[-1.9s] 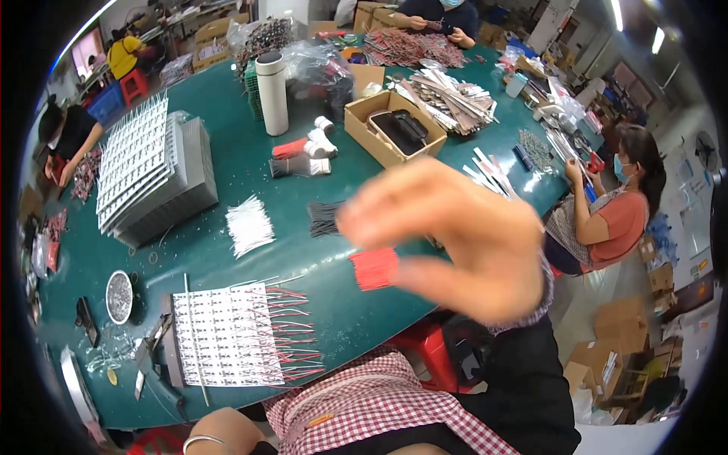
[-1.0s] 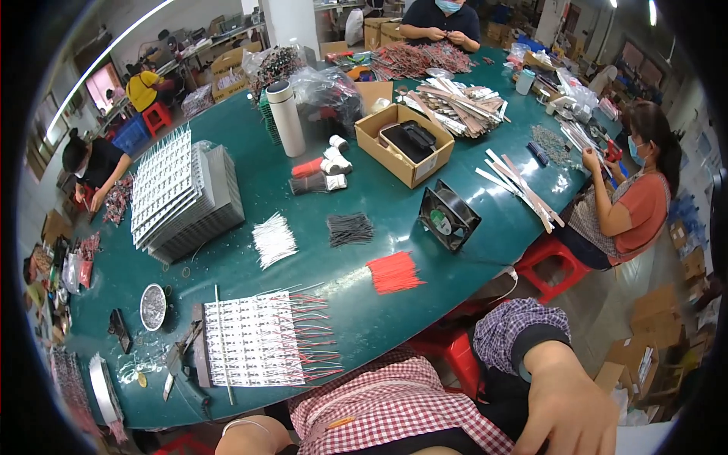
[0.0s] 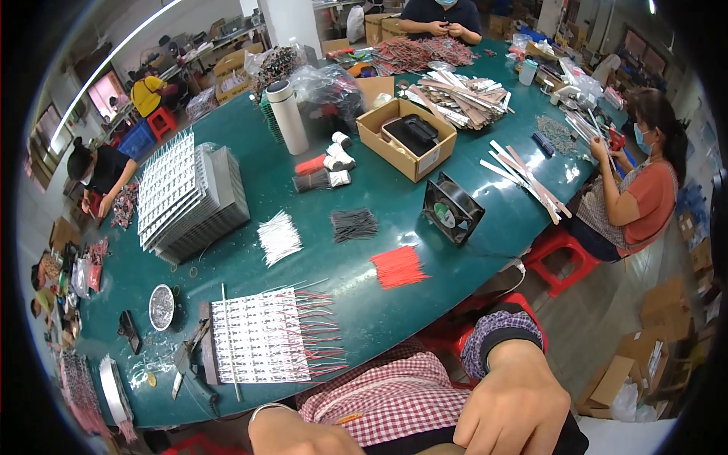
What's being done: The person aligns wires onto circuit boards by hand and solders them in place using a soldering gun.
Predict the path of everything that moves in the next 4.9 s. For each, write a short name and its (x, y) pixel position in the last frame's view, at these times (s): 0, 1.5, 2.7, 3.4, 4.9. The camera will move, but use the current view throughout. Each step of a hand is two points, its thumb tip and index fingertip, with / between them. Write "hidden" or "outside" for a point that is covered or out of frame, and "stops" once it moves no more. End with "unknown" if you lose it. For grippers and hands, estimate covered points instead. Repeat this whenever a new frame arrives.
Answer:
dark green soldering gun: (185, 361) (185, 361) (185, 361) (183, 366) (183, 380)
left hand: outside outside (194, 396)/(186, 391) (204, 388)/(194, 391) (204, 404)/(204, 393)
right hand: outside (416, 454)/outside (288, 279)/(286, 276) (365, 218)/(362, 212) (361, 214)/(358, 210)

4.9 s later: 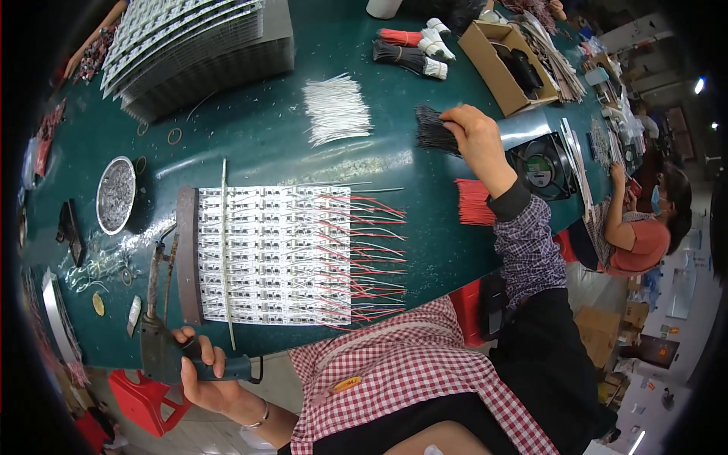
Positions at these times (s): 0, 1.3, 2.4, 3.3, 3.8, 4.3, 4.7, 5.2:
dark green soldering gun: (159, 339) (178, 323) (243, 279) (247, 282) (223, 295) (244, 282) (190, 306) (108, 315)
small bunch of black wires: (438, 121) (298, 186) (318, 190) stops
left hand: (183, 357)/(178, 334) (206, 351)/(188, 316) (274, 298)/(264, 294) (276, 300)/(266, 297) (263, 311)/(240, 293) (274, 301)/(260, 292) (219, 313)/(196, 302) (138, 319)/(132, 311)
right hand: (448, 123)/(446, 118) (320, 186)/(305, 182) (319, 207)/(300, 192) stops

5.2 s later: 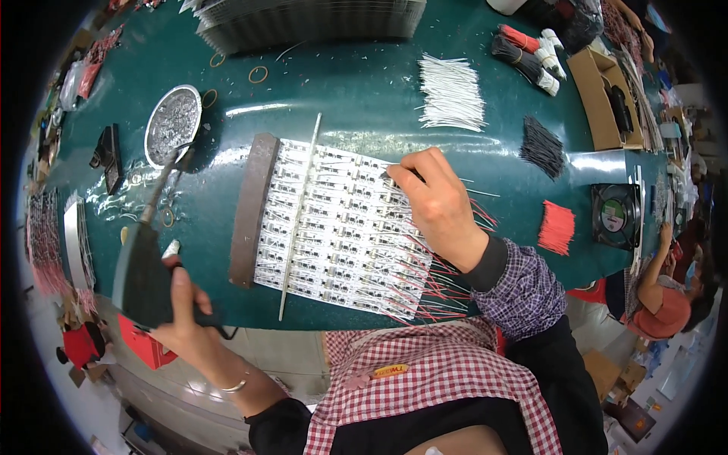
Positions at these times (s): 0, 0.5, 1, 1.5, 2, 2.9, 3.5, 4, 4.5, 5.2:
dark green soldering gun: (143, 262) (285, 269) (316, 269) (310, 276) (301, 282) (319, 286) (311, 289) (308, 288) (154, 288) (303, 300)
small bunch of black wires: (414, 174) (414, 189) (412, 190) (411, 191) (405, 189) (411, 205) (409, 203) (405, 203) (405, 203) (408, 217)
left hand: (178, 268)/(171, 257) (313, 293)/(291, 272) (338, 293)/(322, 275) (337, 297)/(324, 289) (331, 300)/(315, 289) (340, 306)/(329, 301) (330, 309)/(320, 295) (336, 309)/(325, 303) (189, 291)/(167, 276) (327, 317)/(314, 308)
right hand: (409, 189)/(398, 172) (407, 203)/(394, 186) (405, 205)/(393, 186) (405, 206)/(393, 185) (406, 210)/(397, 189) (404, 217)/(390, 197) (403, 218)/(391, 197) (400, 216)/(390, 196) (402, 219)/(391, 196) (402, 229)/(387, 210)

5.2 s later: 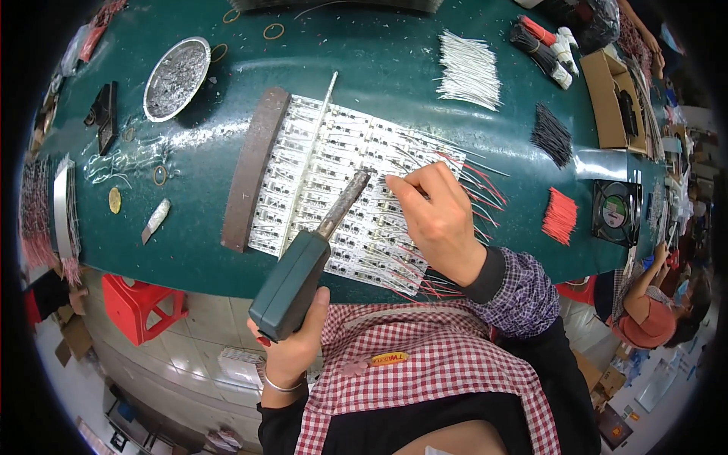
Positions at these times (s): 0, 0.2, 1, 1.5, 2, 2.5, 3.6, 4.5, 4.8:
dark green soldering gun: (297, 273) (304, 270) (297, 277) (302, 282) (307, 281) (294, 288) (305, 293) stops
small bunch of black wires: (417, 189) (419, 189) (418, 190) (416, 199) (415, 198) (416, 197) (415, 209) stops
left hand: (322, 293)/(308, 283) (328, 290)/(316, 282) (317, 296)/(306, 276) (323, 302)/(313, 287) (328, 301)/(320, 294) (316, 307)/(304, 289) (326, 311)/(316, 302) (321, 307)/(311, 290) (322, 306)/(312, 292)
right hand: (409, 202)/(396, 180) (409, 202)/(395, 179) (406, 195)/(395, 179) (407, 210)/(394, 189) (407, 209)/(394, 190) (411, 206)/(392, 187) (405, 217)/(390, 203) (398, 219)/(391, 201) (398, 221)/(392, 202)

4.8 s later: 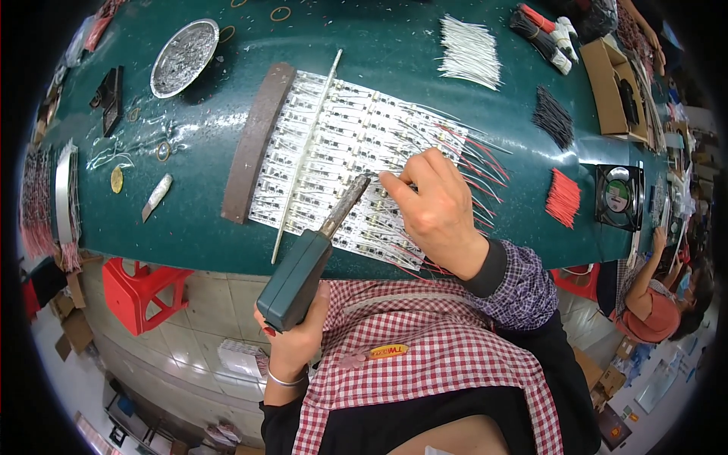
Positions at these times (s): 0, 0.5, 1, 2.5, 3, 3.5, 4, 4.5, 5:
dark green soldering gun: (300, 270) (283, 273) (145, 156) (297, 281) (294, 284) (289, 289) (294, 294) (295, 297) (259, 300)
small bunch of black wires: (411, 185) (410, 183) (416, 182) (416, 197) (418, 198) (420, 207) (412, 207) (411, 208) (393, 225)
left hand: (320, 289)/(309, 274) (306, 288)/(291, 269) (173, 168)/(158, 157) (317, 298)/(307, 286) (316, 301)/(309, 291) (311, 305)/(296, 282) (317, 307)/(308, 300) (318, 311)/(308, 295) (299, 309)/(282, 286)
right hand: (399, 198)/(392, 178) (399, 195)/(393, 177) (406, 192)/(392, 177) (397, 203)/(387, 194) (398, 204)/(389, 194) (399, 212)/(392, 201) (395, 211)/(386, 204) (391, 214)/(386, 204) (389, 231)/(382, 219)

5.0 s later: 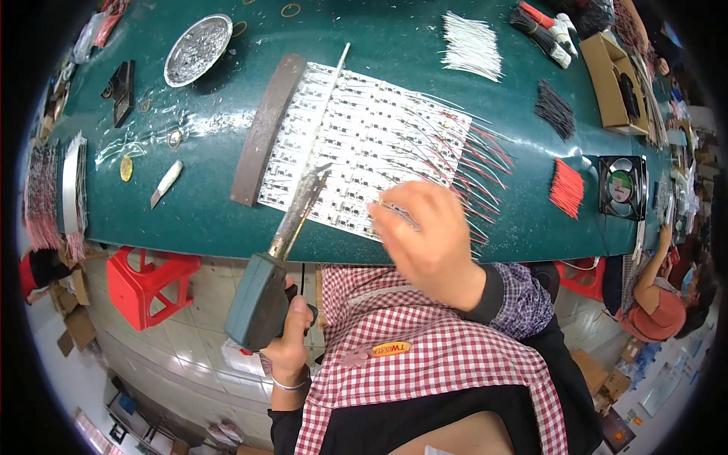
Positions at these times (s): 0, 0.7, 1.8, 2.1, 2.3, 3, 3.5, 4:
dark green soldering gun: (260, 290) (259, 271) (259, 262) (258, 262) (264, 266) (273, 286) (309, 286) (319, 285)
white circuit board panel with wires: (362, 151) (375, 146) (365, 145) stops
small bunch of black wires: hidden hidden hidden (542, 106) (550, 110) (460, 158) (416, 192) (418, 191)
left hand: (301, 301)/(284, 277) (298, 285)/(274, 260) (299, 274)/(281, 254) (297, 276)/(278, 255) (302, 276)/(285, 255) (310, 297)/(292, 276) (336, 302)/(326, 293) (339, 302)/(331, 292)
right hand: (393, 219)/(387, 206) (393, 240)/(381, 227) (546, 113)/(548, 109) (550, 112)/(549, 108) (566, 121)/(558, 108) (484, 166)/(469, 153) (409, 201)/(392, 192) (408, 200)/(394, 191)

